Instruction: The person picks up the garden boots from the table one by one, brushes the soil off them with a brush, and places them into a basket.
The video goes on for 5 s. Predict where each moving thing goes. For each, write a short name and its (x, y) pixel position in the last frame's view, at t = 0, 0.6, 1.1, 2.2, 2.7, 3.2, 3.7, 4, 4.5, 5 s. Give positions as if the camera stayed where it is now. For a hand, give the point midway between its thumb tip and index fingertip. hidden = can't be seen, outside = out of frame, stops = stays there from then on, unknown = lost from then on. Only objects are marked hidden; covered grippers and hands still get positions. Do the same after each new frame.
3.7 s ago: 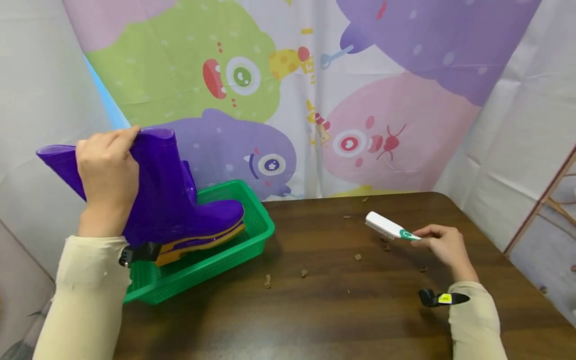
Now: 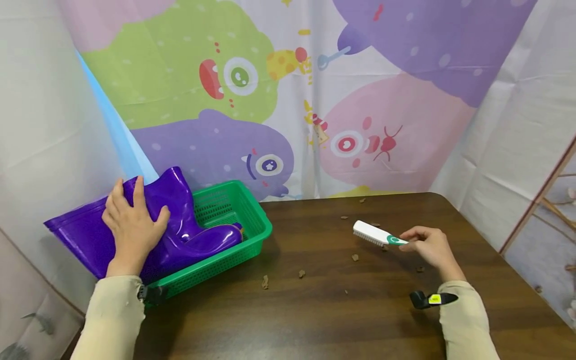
purple rubber boot with yellow sole: (151, 250) (133, 244) (148, 220) (154, 221) (161, 229) stops
white and green scrub brush: (378, 235) (378, 235) (378, 235) (376, 236) (386, 228) (409, 215) (419, 220) (420, 224) (419, 229) (418, 230)
left hand: (158, 192) (179, 218) (181, 196) (192, 197) (204, 193) (227, 200) (245, 210) (257, 215) (264, 220) (277, 226)
right hand: (392, 239) (391, 239) (392, 238) (390, 239) (399, 234) (418, 228) (424, 234) (423, 238) (421, 242) (420, 244)

